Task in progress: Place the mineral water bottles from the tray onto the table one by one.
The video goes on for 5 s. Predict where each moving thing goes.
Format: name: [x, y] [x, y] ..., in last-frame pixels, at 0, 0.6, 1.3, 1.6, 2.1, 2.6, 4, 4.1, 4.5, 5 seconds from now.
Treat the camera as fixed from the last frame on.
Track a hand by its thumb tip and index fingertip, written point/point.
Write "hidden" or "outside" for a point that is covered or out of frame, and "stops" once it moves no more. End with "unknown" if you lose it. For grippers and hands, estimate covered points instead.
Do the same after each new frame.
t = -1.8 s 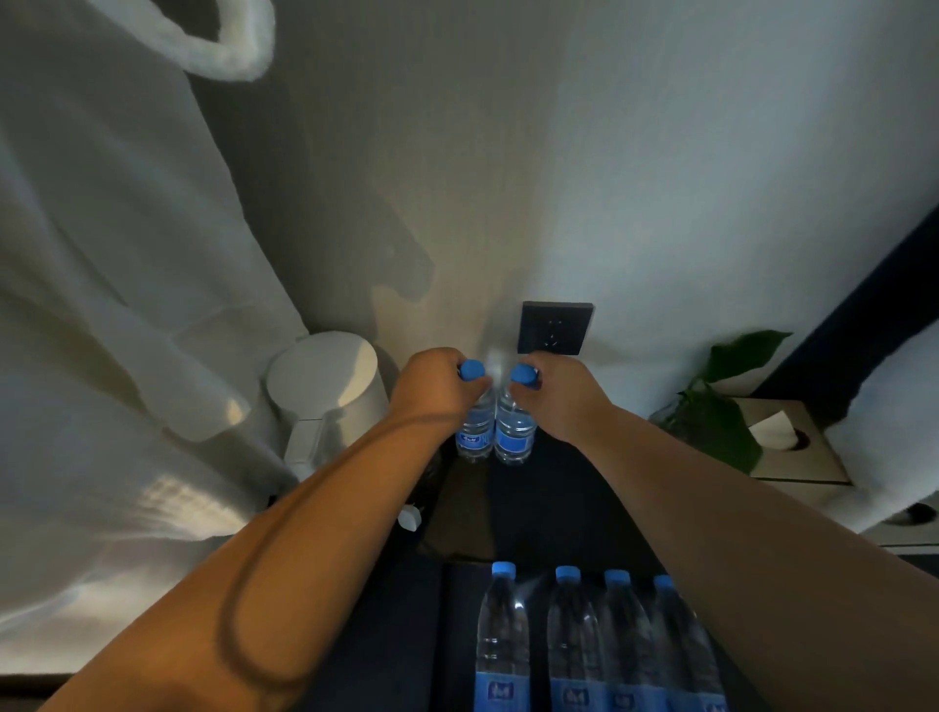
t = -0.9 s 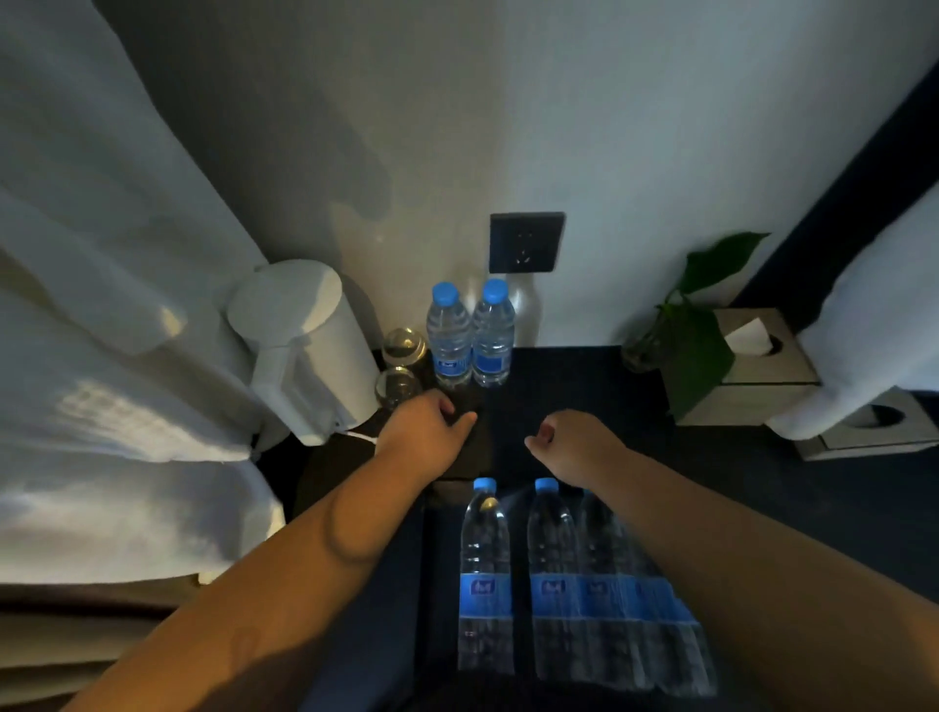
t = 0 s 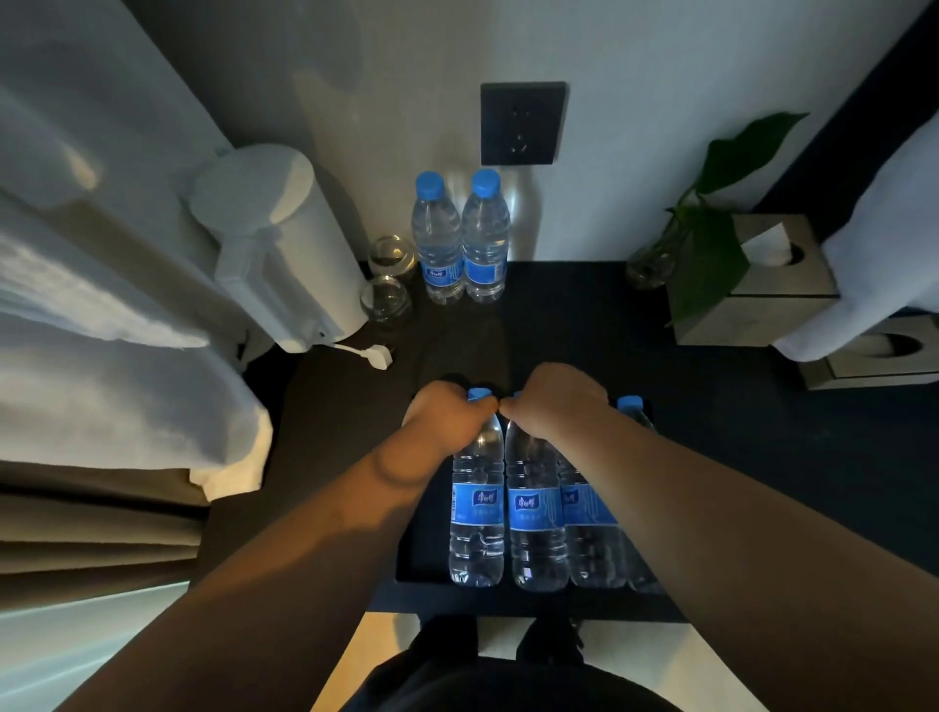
blue-capped water bottle: [477, 495] [475, 474] [421, 320] [423, 298] [423, 291] stops
blue-capped water bottle: [534, 499] [546, 477] [536, 307] [528, 273] [527, 259] stops
blue-capped water bottle: [590, 504] [590, 504] [590, 504] [590, 504] [590, 504] [590, 504] [550, 484] [539, 472] [510, 376] [491, 314]
blue-capped water bottle: [640, 514] [640, 514] [640, 514] [640, 514] [640, 514] [640, 514] [606, 482] [595, 466] [569, 374] [538, 315]
left hand: [492, 398]/[473, 423] [474, 382]/[443, 399] [429, 274]/[414, 279] [427, 258]/[413, 259] [431, 265]/[416, 247] [472, 361]/[449, 380] [552, 383]/[530, 406] [544, 373]/[522, 394] [510, 305]/[489, 320] [497, 270]/[480, 275]
right hand: [502, 401]/[529, 415] [529, 373]/[563, 394] [538, 247]/[554, 248] [533, 220]/[542, 216] [528, 220]/[547, 211] [577, 346]/[590, 355] [581, 387]/[607, 400] [573, 373]/[596, 383] [559, 305]/[584, 306] [538, 276]/[555, 269]

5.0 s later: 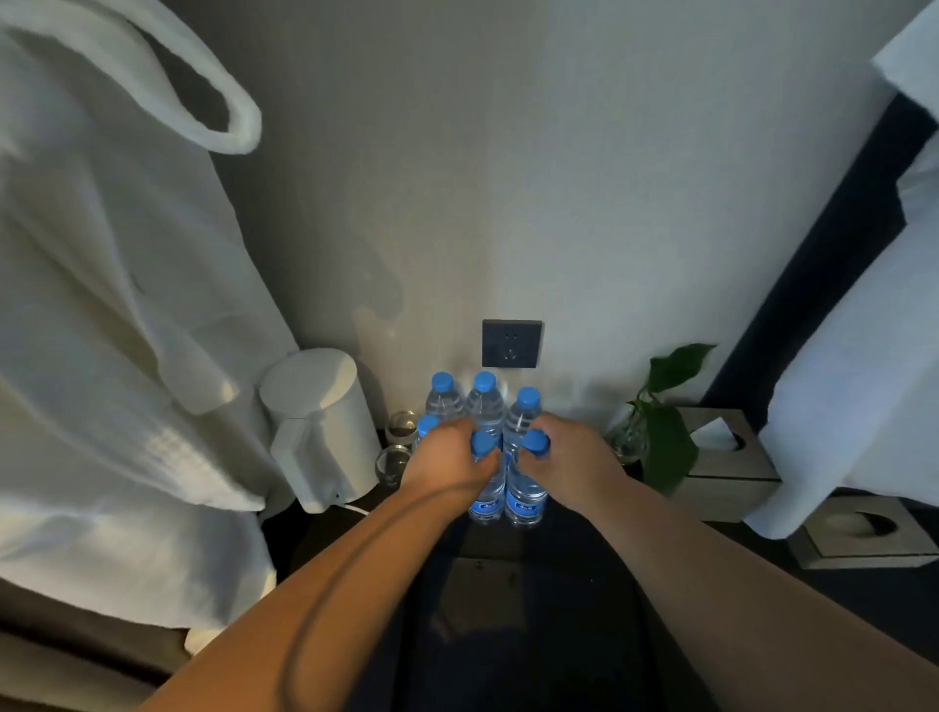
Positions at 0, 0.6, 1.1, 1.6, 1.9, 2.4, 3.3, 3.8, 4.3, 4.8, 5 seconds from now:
left hand: [492, 450]/[479, 454] [481, 407]/[471, 409] [448, 384]/[448, 362] [443, 389]/[449, 373] [444, 390]/[451, 380] [455, 390]/[447, 367] [454, 385]/[441, 376] [446, 384]/[444, 375] stops
right hand: [524, 456]/[538, 451] [511, 397]/[528, 409] [478, 383]/[487, 367] [478, 384]/[491, 384] [480, 381]/[490, 380] [493, 388]/[494, 381] [493, 390]/[491, 379] [496, 388]/[492, 375] [490, 387]/[489, 378] [471, 382]/[486, 372] [474, 380]/[480, 372]

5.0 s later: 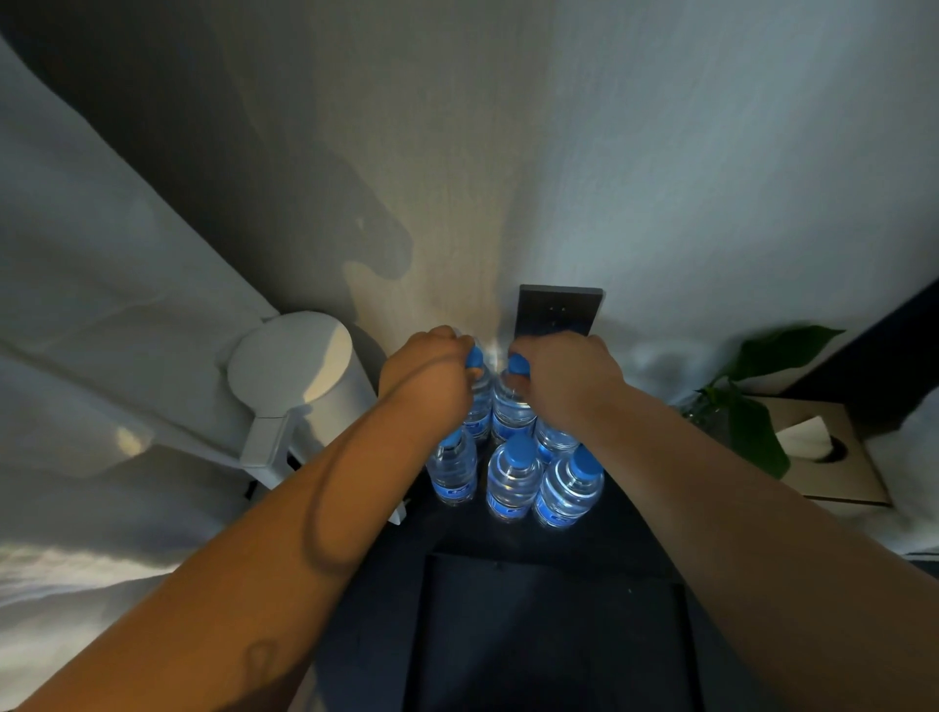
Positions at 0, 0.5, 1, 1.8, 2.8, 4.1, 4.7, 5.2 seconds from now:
blue-capped water bottle: [555, 437] [555, 437] [555, 437] [555, 437] [566, 421] [567, 405] stops
left hand: [467, 368]/[464, 343] [469, 366]/[464, 339] [468, 366]/[464, 342] [470, 367]/[467, 341] [514, 367]/[505, 332] [519, 364]/[530, 340] stops
right hand: [505, 365]/[512, 351] [510, 373]/[509, 343] [509, 364]/[524, 349] [510, 365]/[522, 355] [562, 403]/[569, 379] [567, 368]/[580, 357] [562, 367]/[579, 355] [572, 369]/[579, 355]

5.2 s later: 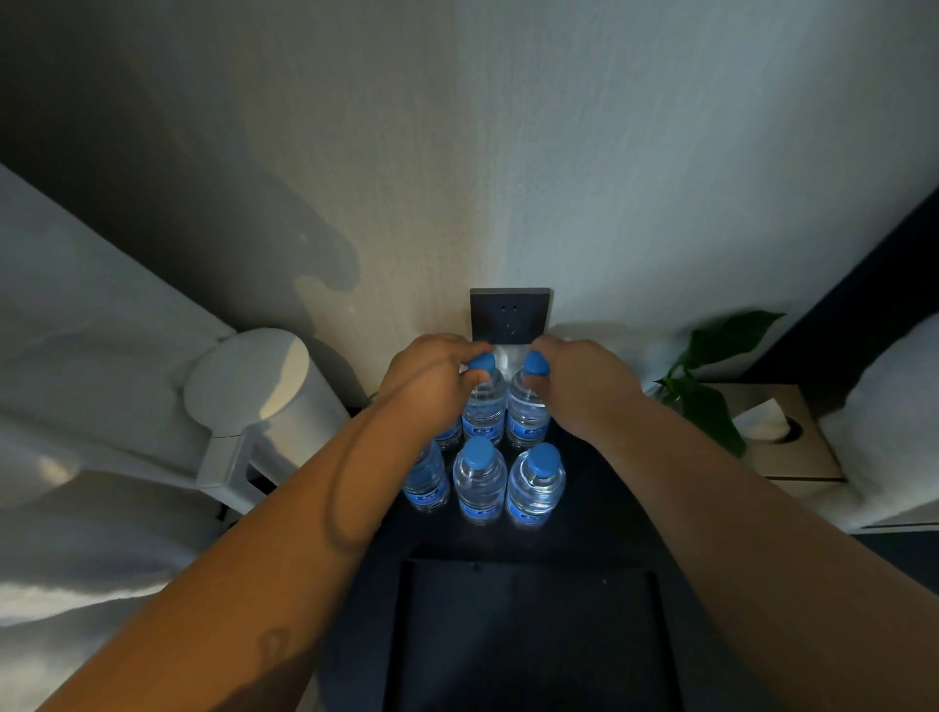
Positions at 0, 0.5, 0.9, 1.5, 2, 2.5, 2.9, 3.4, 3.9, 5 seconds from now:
blue-capped water bottle: [528, 404] [526, 405] [533, 385] stops
left hand: [481, 370]/[488, 342] [482, 368]/[489, 341] [439, 382]/[432, 337] [425, 449]/[413, 444] [409, 455]/[434, 420] [418, 446]/[407, 448] [426, 449]/[416, 426] [417, 441]/[416, 425] [417, 438]/[417, 427] [416, 438]/[417, 413]
right hand: [529, 368]/[537, 353] [525, 371]/[538, 361] [487, 400]/[498, 382] [451, 456]/[473, 431] [458, 452]/[478, 428] [458, 450]/[481, 438] [460, 447]/[478, 429] [451, 433]/[479, 415] [464, 439]/[466, 418] [484, 447]/[471, 401]

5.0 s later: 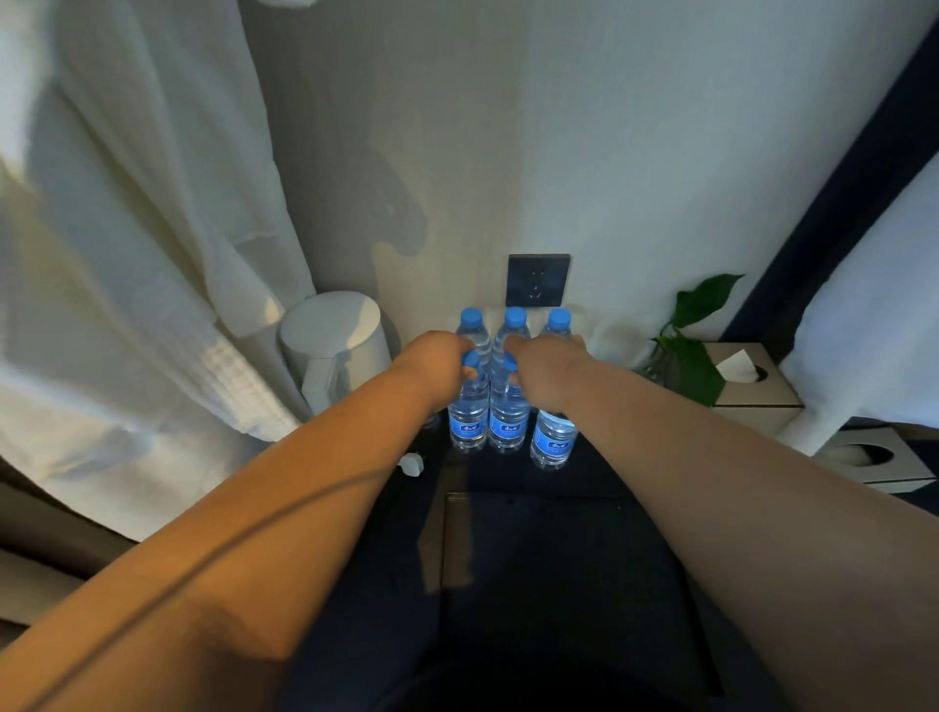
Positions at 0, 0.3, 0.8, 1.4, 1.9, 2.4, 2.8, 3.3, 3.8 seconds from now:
blue-capped water bottle: [553, 433] [553, 433] [553, 433] [553, 433] [557, 426] [567, 419] [567, 404] [572, 400] [569, 395]
left hand: [469, 368]/[466, 354] [465, 369]/[474, 345] [468, 367]/[470, 355] [471, 356]/[473, 338] [471, 385]/[447, 367] [511, 367]/[498, 357] [499, 360]/[513, 340] [503, 359]/[513, 334] [505, 365]/[512, 337]
right hand: [524, 372]/[510, 342] [532, 373]/[515, 346] [534, 374]/[512, 346] [531, 357]/[512, 339] [527, 385]/[548, 358] [556, 379]/[568, 367] [573, 369]/[554, 345] [566, 360]/[566, 338] [567, 361]/[556, 338]

